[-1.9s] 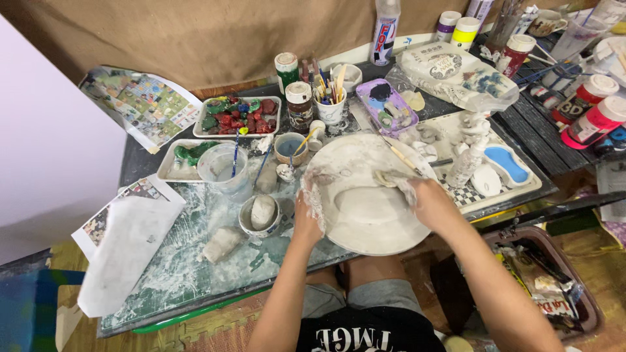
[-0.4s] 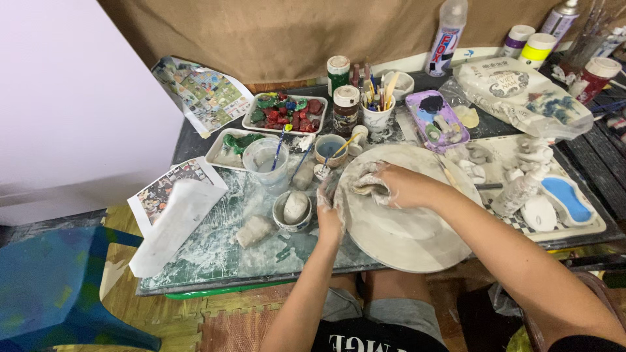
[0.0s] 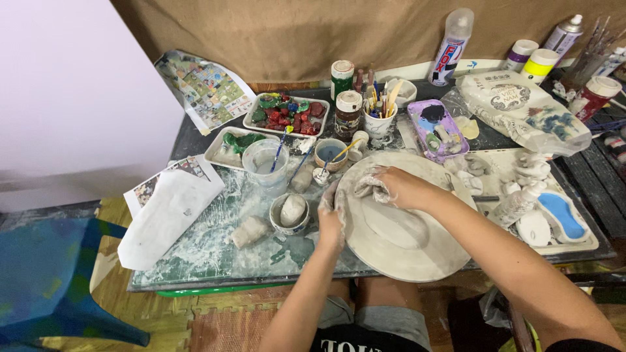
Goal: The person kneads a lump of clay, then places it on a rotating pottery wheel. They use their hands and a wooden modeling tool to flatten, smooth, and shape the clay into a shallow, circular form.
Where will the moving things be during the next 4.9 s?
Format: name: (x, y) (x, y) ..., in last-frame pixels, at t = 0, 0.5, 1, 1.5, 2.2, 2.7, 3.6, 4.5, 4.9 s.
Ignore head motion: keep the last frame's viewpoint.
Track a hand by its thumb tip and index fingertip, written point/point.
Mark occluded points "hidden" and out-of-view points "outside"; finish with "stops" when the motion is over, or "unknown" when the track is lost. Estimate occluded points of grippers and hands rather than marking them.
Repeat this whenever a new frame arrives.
small clay-stained sponge: (366, 191) (364, 194) (363, 187) (371, 174) (362, 204) (363, 191) (394, 196) (396, 190) (380, 210)
left hand: (342, 193)/(341, 183) (342, 189)/(342, 178) (343, 189)/(343, 180) (343, 188)/(342, 178) (342, 186)/(342, 177) (344, 186)/(345, 178) (342, 212)/(335, 201) stops
right hand: (380, 202)/(364, 185) (378, 204)/(363, 186) (372, 185)/(361, 181) (377, 178)/(364, 168) (377, 210)/(359, 206) (377, 196)/(361, 185) (407, 201)/(398, 184) (413, 209)/(400, 196) (398, 233)/(390, 220)

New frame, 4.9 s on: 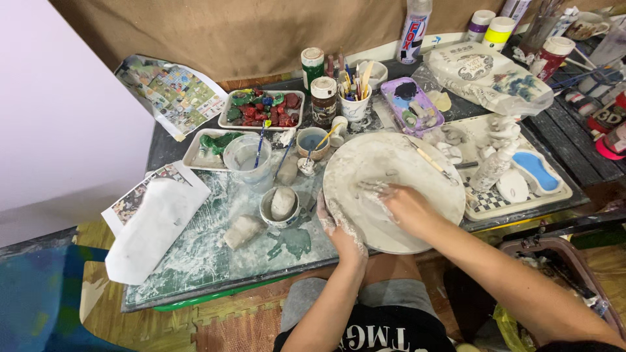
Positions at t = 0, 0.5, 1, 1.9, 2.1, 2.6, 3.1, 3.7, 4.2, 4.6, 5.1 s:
small clay-stained sponge: (372, 192) (397, 179) (372, 214) (404, 193) (412, 205) (420, 194) (445, 186) (425, 166) (469, 150) (411, 161) (453, 169)
left hand: (335, 201)/(324, 191) (333, 201)/(323, 191) (335, 199)/(325, 189) (337, 201)/(326, 190) (335, 202)/(325, 190) (342, 206)/(331, 195) (349, 204)/(336, 183) (362, 201)/(353, 175) (355, 220)/(353, 188) (366, 213)/(363, 181) (357, 217)/(353, 190)
right hand: (392, 211)/(382, 200) (413, 197)/(391, 179) (413, 227)/(392, 225) (438, 214)/(424, 197) (437, 231)/(417, 211) (433, 224)/(426, 217) (436, 198)/(437, 191) (432, 198)/(427, 174) (466, 173)/(464, 160) (437, 195)/(428, 170) (450, 174)/(446, 159)

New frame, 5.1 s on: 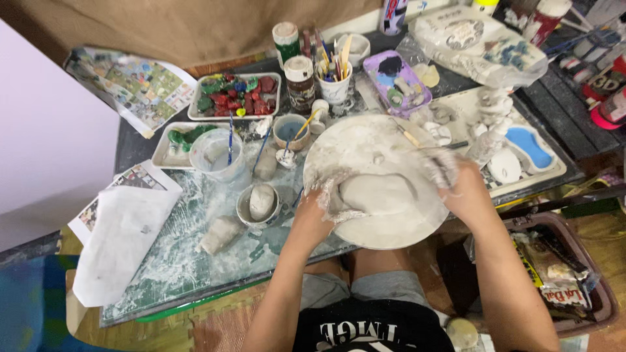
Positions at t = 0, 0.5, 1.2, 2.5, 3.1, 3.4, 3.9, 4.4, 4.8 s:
round pottery wheel: (378, 181) (378, 181) (378, 181) (363, 185) (364, 184) (364, 187) (364, 184) stops
small clay-stained sponge: (431, 168) (421, 159) (369, 148) stops
flat wooden modeling knife: hidden hidden hidden (455, 159) (455, 159) (455, 160) (499, 165) (404, 214) (378, 194)
left hand: (336, 216)/(330, 187) (318, 208)/(314, 188) (332, 206)/(314, 182) (315, 208)/(315, 185) (323, 217)/(319, 194) (322, 216)/(319, 193) (321, 209)/(317, 189) (364, 204)/(356, 175) (331, 204)/(323, 181)
right hand: (431, 169)/(427, 152) (416, 159)/(414, 142) (435, 216)/(459, 186) (465, 181)/(476, 184) (455, 180)/(452, 173) (459, 179)/(466, 171) (513, 197)/(514, 188) (436, 234)/(428, 222) (401, 209)/(393, 190)

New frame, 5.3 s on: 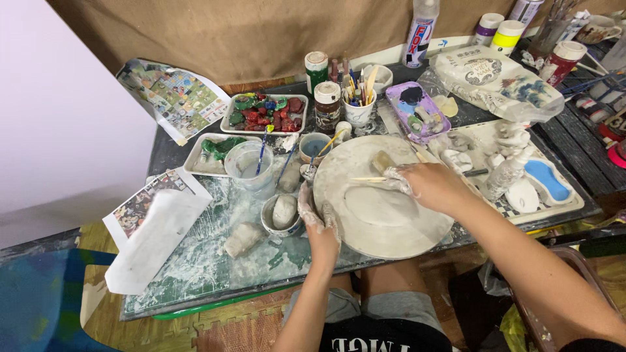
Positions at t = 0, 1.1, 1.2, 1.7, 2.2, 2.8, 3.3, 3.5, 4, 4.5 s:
flat oval clay slab: (380, 205) (380, 205) (380, 205) (380, 205) (380, 205) (389, 205) (395, 203) (400, 205) (408, 195) (411, 188)
flat wooden modeling knife: (381, 180) (381, 186) (379, 186) (384, 179) (422, 191) (428, 203) (441, 198) (442, 201) (461, 184) (447, 199)
left hand: (326, 204)/(304, 185) (326, 205)/(304, 194) (325, 206)/(304, 194) (327, 207)/(305, 194) (337, 213)/(313, 192) (353, 232)/(334, 210) (364, 228)/(346, 206) (362, 227)/(344, 204) (357, 226)/(345, 202) (372, 231)/(363, 207)
right hand: (417, 185)/(403, 176) (418, 197)/(402, 179) (415, 194)/(403, 179) (413, 187)/(401, 173) (450, 208)/(444, 192) (448, 228)/(451, 215) (457, 229)/(458, 214) (452, 226)/(458, 222) (456, 209)/(463, 204) (452, 221)/(455, 207)

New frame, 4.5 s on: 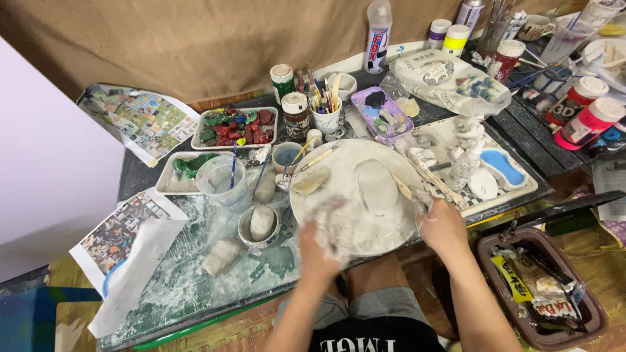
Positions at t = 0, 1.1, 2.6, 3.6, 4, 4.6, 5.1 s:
flat oval clay slab: (377, 186) (374, 183) (376, 185) (368, 199) (359, 202) (352, 200) (352, 200)
flat wooden modeling knife: (407, 192) (385, 215) (413, 215) (395, 226) (404, 216) (394, 170) (372, 184)
left hand: (344, 231)/(334, 209) (345, 247)/(337, 232) (306, 222)/(295, 196) (313, 225)/(297, 199) (308, 212)/(281, 196) (312, 210)/(285, 193) (299, 204)/(287, 187)
right hand: (418, 213)/(420, 200) (411, 235)/(410, 224) (432, 222)/(444, 220) (424, 223)/(424, 216) (432, 221)/(426, 208) (420, 184)/(418, 175) (409, 187)/(394, 176)

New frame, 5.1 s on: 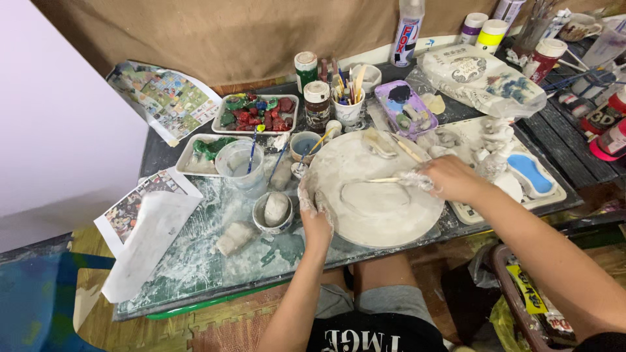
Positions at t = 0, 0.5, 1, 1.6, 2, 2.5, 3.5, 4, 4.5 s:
flat wooden modeling knife: (395, 180) (378, 180) (377, 165) (395, 210) (398, 211) (393, 207) (392, 220) (398, 212) (396, 209)
left hand: (320, 192)/(309, 174) (320, 196)/(315, 177) (318, 191)/(309, 176) (334, 206)/(306, 192) (341, 213)/(313, 201) (343, 210)/(331, 200) (341, 210)/(318, 199) (334, 213)/(315, 197) (326, 200)/(323, 192)
right hand: (434, 187)/(419, 174) (408, 182)/(402, 177) (406, 180)/(396, 162) (430, 218)/(412, 208) (433, 218)/(415, 207) (424, 211)/(410, 201) (428, 219)/(421, 214) (433, 224)/(422, 212) (431, 213)/(424, 208)

